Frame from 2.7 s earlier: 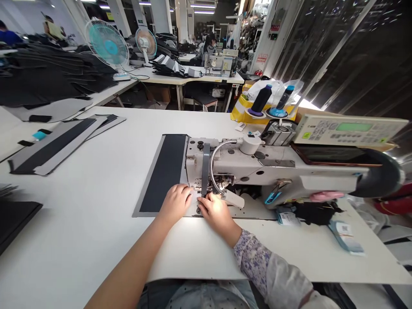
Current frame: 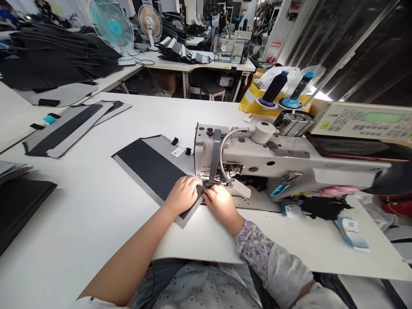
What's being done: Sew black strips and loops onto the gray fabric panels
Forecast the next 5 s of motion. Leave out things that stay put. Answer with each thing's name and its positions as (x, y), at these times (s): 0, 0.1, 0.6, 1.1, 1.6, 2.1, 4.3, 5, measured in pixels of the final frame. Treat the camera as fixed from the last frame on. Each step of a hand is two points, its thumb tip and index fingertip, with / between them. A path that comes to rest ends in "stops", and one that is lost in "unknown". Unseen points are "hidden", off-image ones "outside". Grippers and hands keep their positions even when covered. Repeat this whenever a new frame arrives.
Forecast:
gray panel with black strip, loops and label: (159, 174) (160, 171) (158, 167) (137, 210) (135, 202) (135, 200) (174, 206) (139, 233)
long light gray fabric strip: hidden hidden hidden hidden hidden hidden outside (170, 233)
left hand: (195, 188)/(200, 186) (194, 184)/(199, 183) (195, 180)/(198, 180) (193, 187)/(196, 182) (198, 189)/(205, 187) (195, 187)/(202, 186) (180, 215)/(178, 204) (153, 246)/(154, 239)
right hand: (204, 194)/(204, 193) (204, 192)/(204, 189) (205, 189)/(205, 185) (206, 188)/(209, 190) (203, 190)/(204, 193) (200, 221)/(206, 192) outside (177, 233)/(176, 231)

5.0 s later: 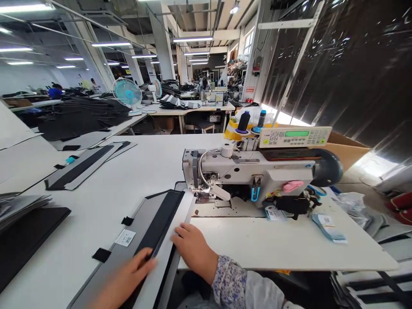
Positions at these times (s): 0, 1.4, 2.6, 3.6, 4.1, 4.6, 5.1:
gray panel with black strip, loops and label: (142, 245) (128, 259) (143, 251) (159, 210) (165, 198) (169, 186) (170, 179)
long light gray fabric strip: (169, 245) (174, 255) (174, 269) (182, 232) (189, 206) stops
left hand: (153, 256)/(154, 254) (193, 196)/(194, 195) (198, 212)/(197, 204) (193, 212)/(197, 204) (189, 217)/(195, 211) (189, 213)/(194, 210) (188, 206)/(195, 202)
right hand: (175, 244)/(173, 243) (184, 271)/(183, 269) (196, 243)/(196, 246) (196, 239)/(192, 240) (195, 236)/(192, 235) (198, 219)/(192, 216) (198, 215)/(193, 210)

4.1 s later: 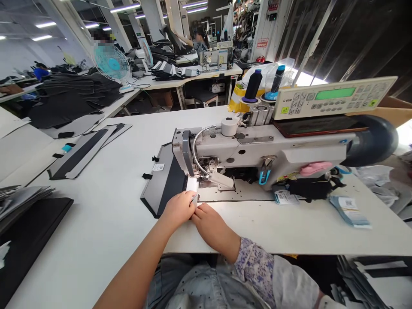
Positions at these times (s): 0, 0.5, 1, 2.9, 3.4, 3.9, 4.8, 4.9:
gray panel with black strip, loops and label: (167, 180) (170, 168) (170, 160) (83, 152) stops
long light gray fabric strip: (192, 186) (193, 186) (193, 188) (87, 153) stops
gray fabric panel: hidden hidden hidden hidden (84, 241) (162, 189) (166, 187) (167, 188)
small black fabric tab: hidden hidden hidden hidden hidden (196, 205) (196, 224) (196, 225)
left hand: (188, 203)/(195, 196) (188, 199)/(194, 195) (188, 191)/(194, 186) unknown
right hand: (196, 222)/(192, 221) (197, 205)/(192, 202) (198, 201)/(193, 195) unknown

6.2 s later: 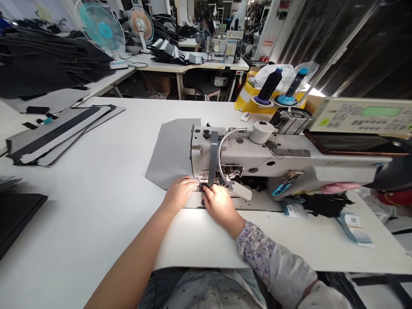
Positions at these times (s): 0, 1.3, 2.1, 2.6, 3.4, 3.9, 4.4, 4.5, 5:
gray fabric panel: (173, 156) (135, 238) (144, 235) (150, 237) (133, 245) (146, 244) (147, 239) (148, 239) (133, 236)
wide black fabric strip: hidden hidden hidden outside (133, 214) (151, 212) (156, 208) (157, 207) (137, 206)
left hand: (194, 186)/(199, 186) (200, 199)/(206, 191) (163, 202)/(165, 189) outside (188, 211)/(199, 197) (116, 207)/(115, 202) (75, 215)/(71, 218) (73, 217)/(69, 220) (192, 209)/(195, 193)
right hand: (205, 195)/(204, 187) (207, 200)/(209, 206) (205, 201)/(213, 210) (203, 207)/(214, 214) (206, 198)/(209, 204) (175, 269)/(167, 263) (173, 267)/(163, 263) (173, 266)/(163, 263) (185, 243)/(181, 239)

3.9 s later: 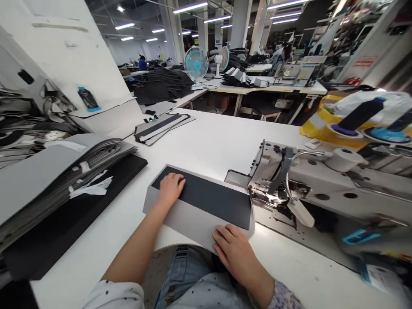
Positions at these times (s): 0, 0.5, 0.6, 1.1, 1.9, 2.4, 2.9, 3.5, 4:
gray fabric panel: (198, 216) (198, 214) (198, 214) (193, 205) (195, 194) (200, 180) (201, 180) (188, 225) (191, 220)
wide black fabric strip: (203, 196) (204, 196) (204, 196) (197, 186) (202, 176) (206, 165) (206, 166) (186, 202) (189, 199)
left hand: (184, 181)/(183, 178) (161, 176)/(157, 178) (160, 177)/(156, 179) (237, 208)/(242, 196) (241, 199)/(254, 199) (242, 186)/(244, 189) (238, 197)/(238, 191) (245, 201)/(251, 196) (247, 208)/(255, 204)
right hand: (217, 246)/(212, 238) (216, 244)/(209, 236) (216, 243)/(210, 236) (229, 230)/(226, 227) (257, 205)/(253, 204) (256, 201)/(252, 195) (255, 198)/(255, 198) (253, 201)/(252, 201) (252, 212)/(249, 209)

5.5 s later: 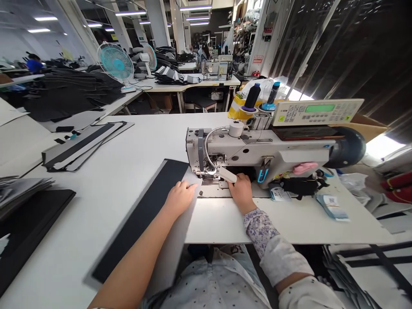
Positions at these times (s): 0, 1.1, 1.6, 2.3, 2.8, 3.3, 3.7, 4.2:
gray fabric panel: (164, 236) (180, 220) (181, 223) (181, 205) (181, 199) (180, 199) (180, 199) (180, 206)
wide black fabric strip: (143, 215) (160, 201) (160, 204) (160, 191) (165, 187) (163, 189) (163, 188) (159, 192)
small white label: hidden hidden hidden hidden (279, 192) (276, 192) (278, 193) (198, 183)
left hand: (192, 191)/(197, 185) (193, 187)/(197, 179) (197, 188)/(200, 183) (195, 178)/(197, 177) (195, 192)/(196, 185) (195, 192)/(196, 185) (195, 192)/(196, 184) (194, 180)/(192, 183)
right hand: (230, 179)/(230, 177) (207, 184)/(203, 181) (207, 181)/(204, 178) (210, 181)/(208, 181) (279, 193)/(281, 192) (279, 193)/(278, 193) (282, 194)/(281, 197) (203, 185)/(202, 187)

